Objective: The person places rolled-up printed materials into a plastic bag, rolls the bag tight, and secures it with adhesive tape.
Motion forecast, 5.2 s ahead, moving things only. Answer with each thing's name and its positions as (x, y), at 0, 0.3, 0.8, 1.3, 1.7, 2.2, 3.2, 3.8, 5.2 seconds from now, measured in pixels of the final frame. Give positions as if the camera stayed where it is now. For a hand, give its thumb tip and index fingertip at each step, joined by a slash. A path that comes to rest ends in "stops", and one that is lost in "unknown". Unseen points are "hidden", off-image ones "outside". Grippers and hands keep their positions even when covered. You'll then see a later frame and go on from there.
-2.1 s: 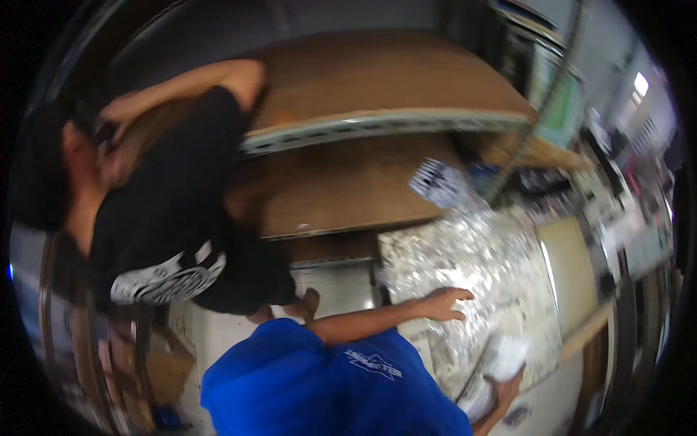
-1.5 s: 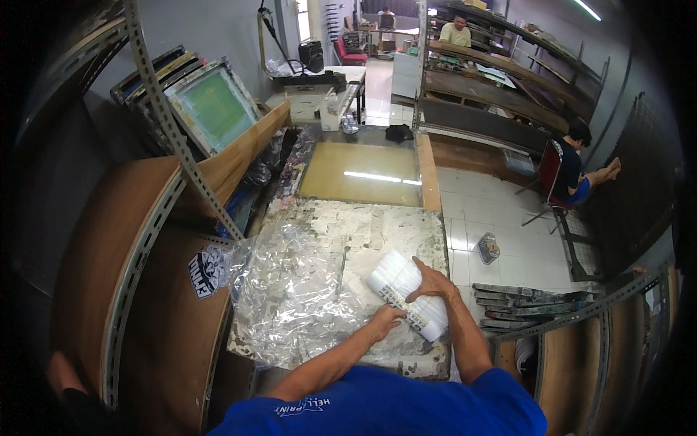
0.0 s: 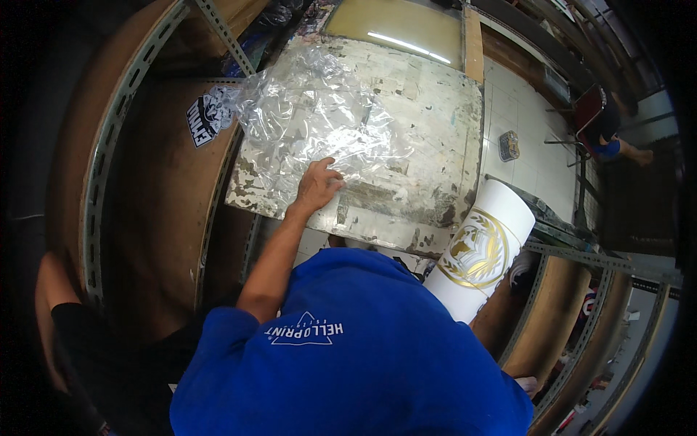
clear plastic bag: (316, 120) (311, 124) (311, 124) (337, 120) (377, 128) (408, 165) (412, 129) (429, 154) (429, 157)
white printed roll with round gold emblem: (479, 251) (480, 251) (474, 243) (453, 224) (419, 208) (398, 148) (393, 88) (396, 94) (396, 94)
white printed roll with hexagonal gold emblem: hidden hidden hidden hidden hidden hidden hidden (528, 386) (531, 411)
left hand: (341, 184)/(338, 175) (342, 185)/(338, 179) (341, 176)/(336, 174) (385, 142)/(381, 142) (406, 184)/(403, 179) (423, 222)/(420, 206) (379, 205)/(372, 213) (373, 237)/(366, 230) (430, 250)/(425, 230)
right hand: (502, 241)/(495, 216) (504, 245)/(497, 220) (505, 241)/(499, 216) (484, 230)/(475, 207) (446, 206)/(436, 187) (416, 161)/(408, 146) (410, 93)/(404, 88) (426, 207)/(447, 192) (510, 373)/(516, 389)

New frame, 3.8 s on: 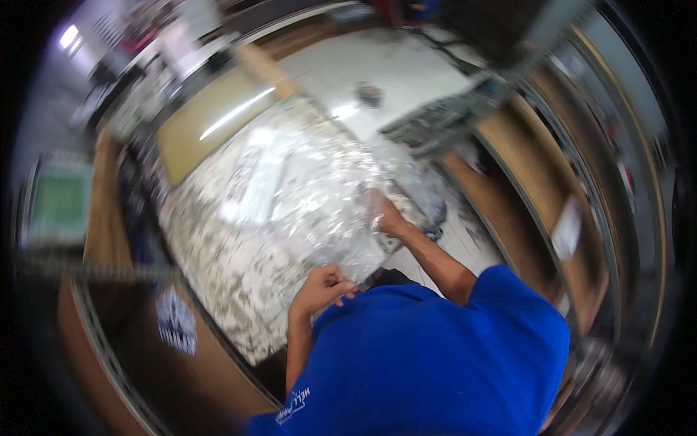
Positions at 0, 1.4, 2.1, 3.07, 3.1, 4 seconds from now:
white printed roll with hexagonal gold emblem: (566, 229) (588, 224) (586, 239) (542, 225) (538, 222) hidden
left hand: (352, 284)/(343, 286) (399, 236)/(380, 230) (413, 229)/(397, 220) (400, 244)/(372, 233) (398, 247)/(369, 236) (354, 242)/(347, 239)
right hand: (362, 217)/(361, 190) (552, 215)/(570, 217) (585, 233)/(592, 239) (539, 243)/(526, 238) (537, 240)/(523, 236) unknown

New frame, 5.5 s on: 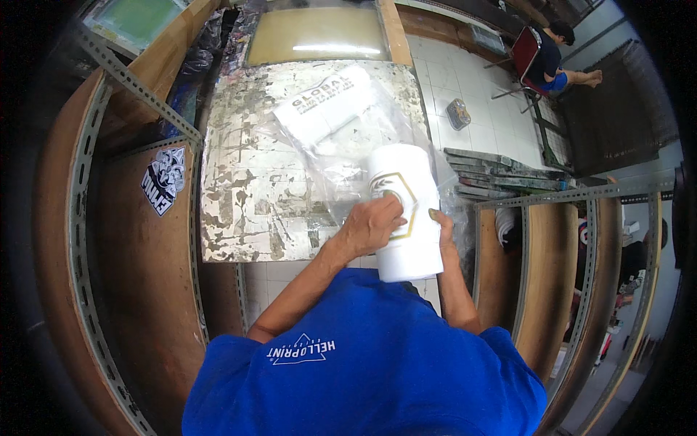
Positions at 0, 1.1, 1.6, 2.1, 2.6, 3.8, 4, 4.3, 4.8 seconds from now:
clear plastic bag: (365, 147) (364, 139) (365, 144) (350, 125) (313, 151) (353, 179) (343, 180) (335, 193) (325, 184)
white printed roll with round gold emblem: (325, 105) (325, 105) (325, 105) (322, 126) (319, 160) (304, 161) (324, 159) hidden hidden
white printed roll with hexagonal gold emblem: (405, 213) (361, 136) (362, 134) (349, 133) (329, 215) (330, 187) (326, 191) (320, 197) (311, 191)
left hand: (402, 220)/(394, 214) (370, 221)/(340, 200) (346, 223)/(341, 229) (232, 162)/(228, 182) (108, 130)/(104, 157) (277, 180)/(282, 172) (275, 191)/(277, 179) (276, 234)/(266, 205) (224, 230)/(240, 207)
right hand: (432, 213)/(412, 204) (381, 145)/(385, 138) (433, 144)/(452, 131) (464, 89)/(457, 84) (499, 65)/(492, 74) (477, 118)/(472, 119) (479, 113)/(477, 119) (488, 118)/(489, 132) (492, 117)/(464, 89)

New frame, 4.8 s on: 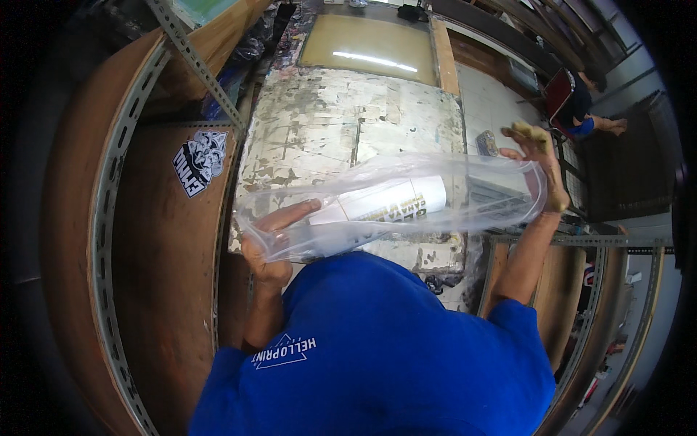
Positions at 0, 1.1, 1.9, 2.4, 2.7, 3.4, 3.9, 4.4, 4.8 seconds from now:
clear plastic bag: (392, 203) (398, 216) (405, 223) (403, 213) (403, 208) (388, 208) (378, 208) (379, 210) (375, 218)
white printed roll with hexagonal gold emblem: (378, 207) (390, 236) (395, 231) (394, 222) (392, 224) (387, 223) (382, 226) (381, 239) (379, 233)
left hand: (286, 229)/(304, 209) (275, 238)/(267, 236) (267, 274)/(248, 256) (249, 232)/(229, 220) (254, 243)/(231, 231) (252, 220)/(263, 217) (245, 213)/(260, 212) (271, 226)/(280, 232) (254, 236)/(248, 211)
right hand: (544, 171)/(522, 139) (516, 176)/(521, 156) (539, 250)/(532, 209) (540, 243)/(537, 208) (538, 219)/(548, 199) (534, 194)/(541, 190) (484, 226)/(482, 198) (486, 207)/(480, 196) (484, 231)/(479, 206)

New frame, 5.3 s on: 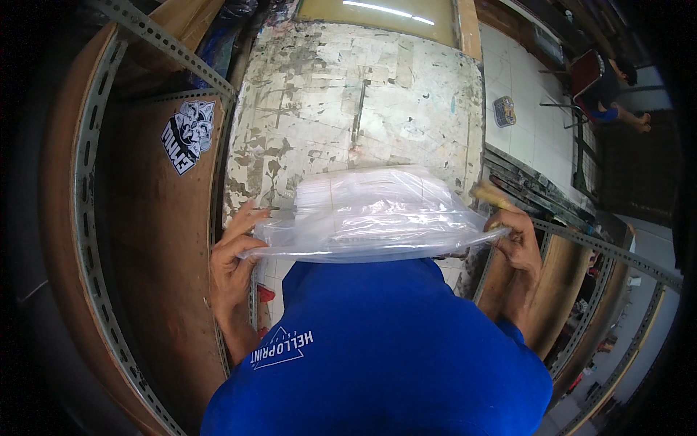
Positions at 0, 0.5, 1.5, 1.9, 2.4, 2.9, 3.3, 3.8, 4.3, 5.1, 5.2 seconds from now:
left hand: (268, 248)/(268, 241) (263, 222)/(273, 225) (259, 212)/(273, 223) (265, 210)/(279, 216) (268, 206)/(281, 212) (266, 222)/(268, 212) (287, 253)/(287, 243) (281, 207)/(290, 220) stops
right hand: (487, 237)/(488, 224) (482, 222)/(479, 222) (482, 200)/(479, 210) (467, 194)/(460, 197) (465, 194)/(457, 196) (467, 213)/(461, 199) (461, 236)/(461, 221) (464, 209)/(459, 213) (456, 209)/(452, 208) (458, 207)/(460, 179) (425, 215)/(425, 186)

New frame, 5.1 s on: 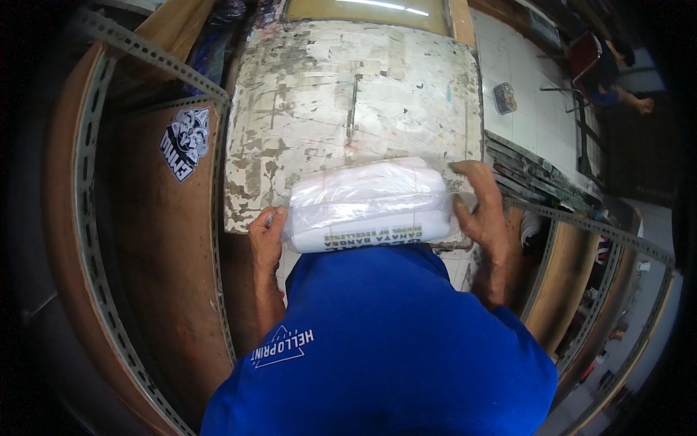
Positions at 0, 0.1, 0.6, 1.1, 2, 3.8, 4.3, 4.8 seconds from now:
clear plastic bag: (368, 206) (369, 206) (365, 208) (368, 209) (363, 204) (334, 192) (340, 199) (327, 201)
white printed roll with round gold emblem: (366, 181) (365, 182) (359, 185) (366, 183) hidden (357, 183) (349, 189) (345, 190)
white printed roll with hexagonal gold emblem: (370, 227) (369, 226) (366, 228) (368, 228) (357, 219) (317, 207) (334, 212) (316, 214)
left hand: (283, 208)/(287, 216) (283, 207)/(288, 215) (291, 205)/(276, 195) (358, 212)/(343, 204) (337, 189)/(330, 167) (307, 190)/(294, 164) (332, 198)/(319, 175) (295, 203)/(287, 169)
right hand: (457, 197)/(456, 168) (422, 207)/(420, 177) (394, 207)/(401, 197) (395, 203)/(401, 191) (370, 188)/(379, 174) (456, 275)/(463, 269) (427, 264)/(428, 259) (446, 258)/(447, 254)

